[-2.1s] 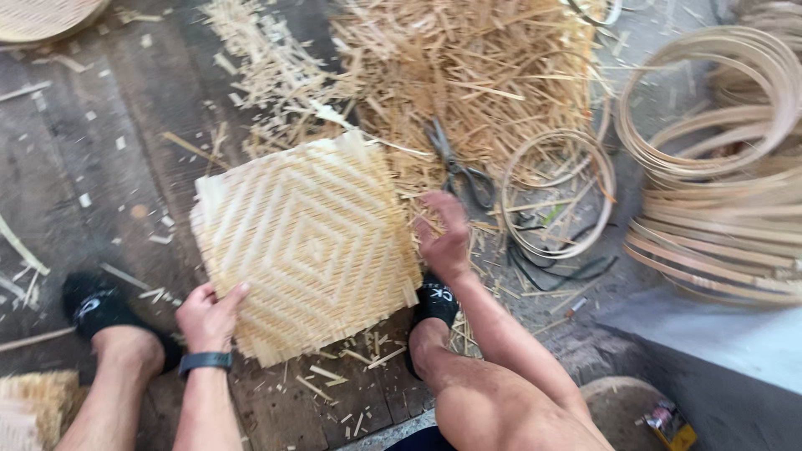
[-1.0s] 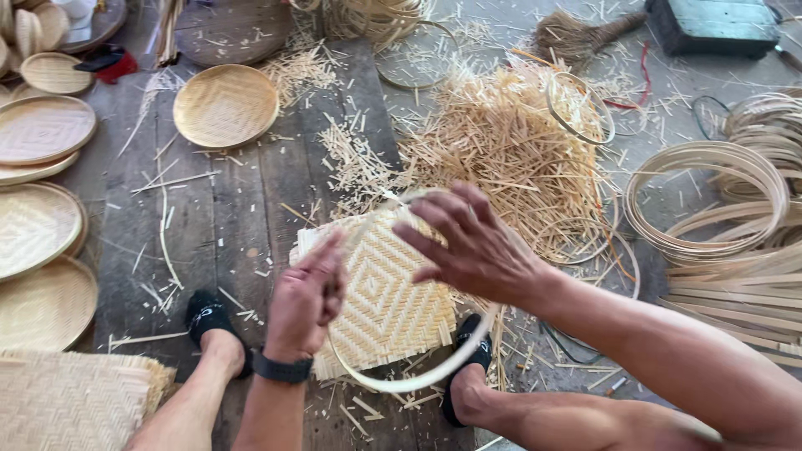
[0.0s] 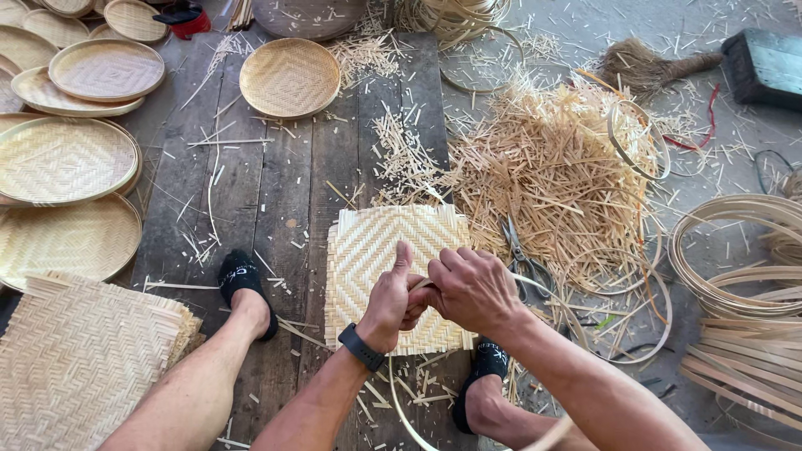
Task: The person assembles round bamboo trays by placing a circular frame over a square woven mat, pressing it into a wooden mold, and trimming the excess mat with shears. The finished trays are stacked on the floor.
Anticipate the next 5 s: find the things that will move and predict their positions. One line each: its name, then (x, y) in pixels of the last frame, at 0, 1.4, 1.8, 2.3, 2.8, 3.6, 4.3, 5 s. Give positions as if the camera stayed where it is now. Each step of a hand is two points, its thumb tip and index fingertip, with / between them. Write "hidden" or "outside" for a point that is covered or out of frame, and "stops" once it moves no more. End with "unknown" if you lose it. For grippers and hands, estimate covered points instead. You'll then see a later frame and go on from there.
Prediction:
woven bamboo mat with bold diamond pattern: (399, 278) (399, 278) (399, 278) (399, 278) (399, 278) (399, 278) (405, 290) (397, 299)
bamboo hoop: (486, 370) (410, 257) (400, 282) (394, 292) (387, 296) (389, 298) (403, 305) (395, 309)
left hand: (396, 243)/(407, 298) (313, 248)/(331, 246) (338, 275)/(329, 267) (337, 288)/(326, 283) (335, 292)/(326, 290) (339, 293)/(328, 292) (399, 227)/(397, 222) (398, 227)/(388, 244)
right hand: (413, 292)/(444, 278) (485, 253)/(490, 231) (467, 275)/(465, 250) (459, 281)/(465, 275) (456, 284)/(460, 278) (457, 288)/(459, 279) (392, 381)/(383, 321) (410, 237)/(411, 236)

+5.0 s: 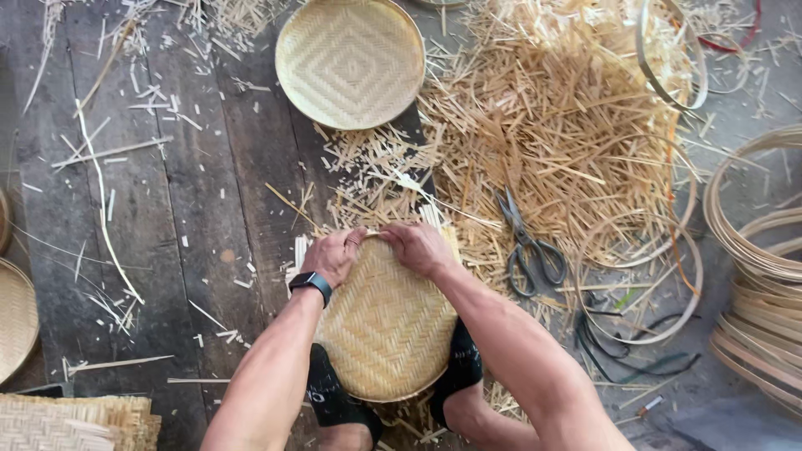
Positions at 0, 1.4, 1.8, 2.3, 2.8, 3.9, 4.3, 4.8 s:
bamboo hoop: (380, 316) (387, 317) (388, 312) (381, 302) (381, 299) (386, 311) stops
metal shears: (525, 244) (525, 244) (525, 244) (525, 244) (525, 244) (516, 268) (464, 308) (472, 290)
left hand: (365, 226)/(358, 241) (305, 271)/(322, 294) (302, 254)/(326, 293) (281, 298)/(274, 298) (273, 297)/(298, 289) (421, 279)/(357, 261) (433, 307)/(378, 269) (435, 328)/(398, 275)
right hand: (383, 232)/(384, 228) (315, 258)/(342, 249) (322, 241)/(338, 219) (538, 333)/(551, 321) (467, 245)/(452, 262) (502, 296)/(505, 287) (455, 328)/(464, 329) (483, 305)/(498, 289)

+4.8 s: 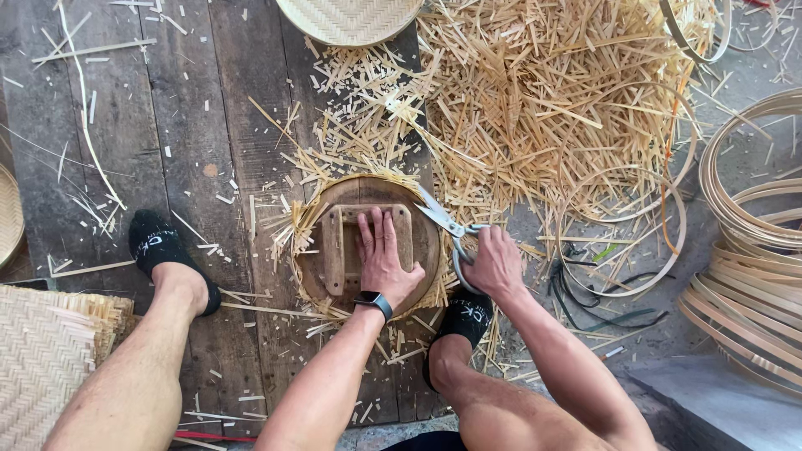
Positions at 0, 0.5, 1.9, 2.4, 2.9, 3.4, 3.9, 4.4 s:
woven bamboo mat with bold diamond pattern: (368, 247) (369, 247) (356, 261) (360, 257) (362, 261) stops
bamboo hoop: (368, 247) (369, 247) (356, 261) (360, 257) (362, 261) stops
round wooden mold: (368, 247) (369, 247) (359, 261) (360, 257) (362, 261) stops
metal shears: (456, 234) (443, 213) (452, 221) (455, 222) (454, 221) (450, 225) (436, 210) (418, 206)
left hand: (416, 266)/(383, 209) (411, 272)/(383, 213) (384, 304)/(394, 243) (415, 276)/(376, 231) (405, 305)/(384, 246) (405, 305)/(385, 245) (396, 315)/(388, 253) (377, 328)/(389, 267)
right hand: (466, 250)/(483, 236) (456, 221)/(473, 209) (468, 224)/(478, 218) (469, 227)/(478, 225) (467, 231)/(483, 218) (466, 245)/(485, 221) (444, 224)/(466, 205) (445, 223)/(460, 203)

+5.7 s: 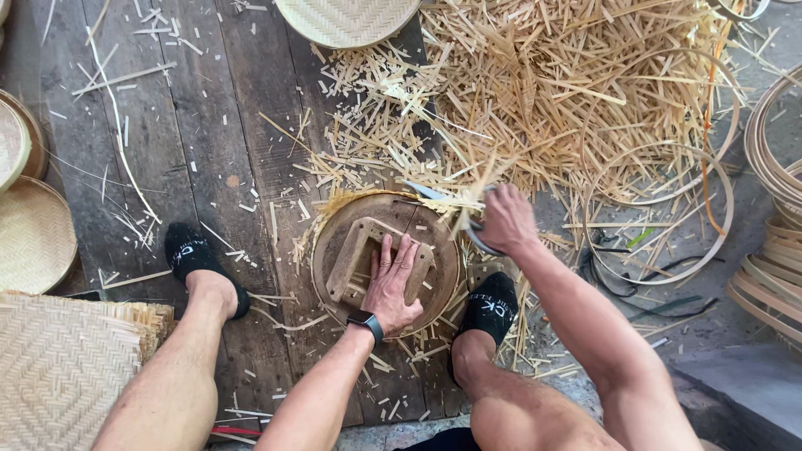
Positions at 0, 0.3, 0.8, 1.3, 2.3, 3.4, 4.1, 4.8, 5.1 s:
metal shears: (461, 208) (479, 216) (481, 219) (471, 214) (446, 207) (531, 189) stops
left hand: (416, 303)/(413, 240) (419, 283)/(386, 233) (434, 272)/(395, 230) (427, 291)/(405, 237) (394, 323)/(417, 265) (419, 214)/(410, 205) (424, 206)/(413, 193) (340, 222)/(331, 218) (326, 269)/(324, 283)
right hand: (477, 222)/(492, 199) (498, 220)/(503, 214) (491, 227)/(505, 220) (479, 226)/(501, 208) (458, 218)/(488, 214) (506, 227)/(509, 207) (450, 261)/(455, 264) (450, 270)/(455, 265) (450, 267)/(455, 265)

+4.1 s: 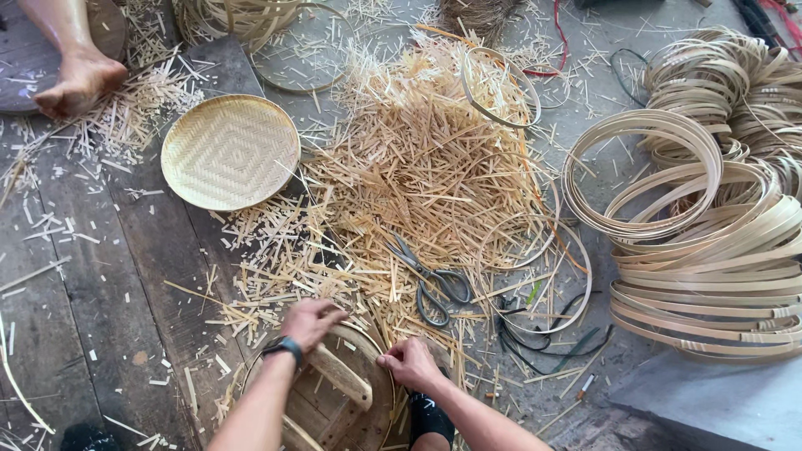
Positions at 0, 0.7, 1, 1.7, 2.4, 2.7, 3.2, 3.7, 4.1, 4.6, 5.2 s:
woven bamboo mat with bold diamond pattern: (323, 391) (318, 395) (317, 397) (314, 369) (313, 372) (314, 370) (278, 350) (219, 354) (216, 364) (9, 227) (9, 227)
bamboo hoop: (323, 391) (318, 395) (317, 397) (314, 369) (313, 372) (314, 370) (278, 350) (219, 354) (216, 364) (9, 227) (9, 227)
round wooden mold: (323, 393) (319, 391) (320, 391) (321, 359) (320, 359) (321, 358) (318, 337) (378, 357) (382, 349) (345, 340) (306, 345)
left hand: (343, 315)/(331, 305) (265, 356)/(255, 354) (258, 412)/(260, 429) (334, 411)/(334, 415) (303, 395)/(306, 401) (295, 388)/(297, 397) (285, 379)/(261, 362) (147, 408)/(179, 388) (266, 407)/(275, 397) (169, 394)/(145, 358) outside/(97, 423)
right hand: (380, 359)/(387, 360) (383, 368)/(388, 362) (383, 366)/(388, 361) (381, 333)/(387, 333) (394, 339)/(398, 348) (404, 305)/(400, 309) (332, 325)/(316, 317) (426, 321)/(390, 323) (442, 314)/(415, 310) (391, 300)/(369, 303) (369, 333)/(367, 328)

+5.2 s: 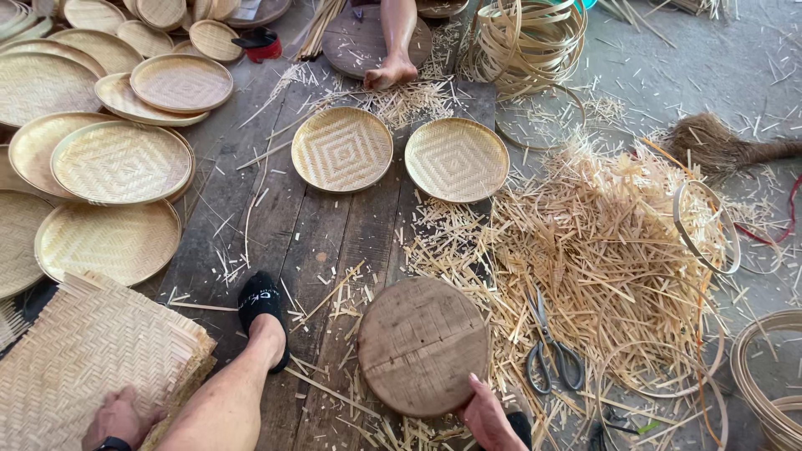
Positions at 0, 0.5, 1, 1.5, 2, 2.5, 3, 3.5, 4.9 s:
square woven bamboo mat: (98, 366) (102, 369) (105, 370) (69, 356) (247, 233) (425, 349) (420, 346) (458, 359) (419, 350)
bamboo hoop: (660, 398) (660, 398) (660, 398) (660, 398) (660, 398) (660, 398) (660, 398) (660, 398) (623, 349)
left hand: (295, 329)/(289, 299) (295, 330)/(292, 306) (293, 330)/(292, 314) (285, 331)/(288, 321) (262, 323)/(273, 316) (374, 359)/(362, 334) (354, 344)/(345, 344) (449, 426)/(447, 423) (408, 321)/(383, 295)
right hand: (474, 372)/(466, 368) (474, 390)/(456, 399) (474, 394)/(460, 400) (472, 391)/(458, 396) (482, 387)/(467, 391) (480, 366)/(478, 361) (443, 383)/(461, 346) (421, 392)/(426, 350) outside/(604, 447)

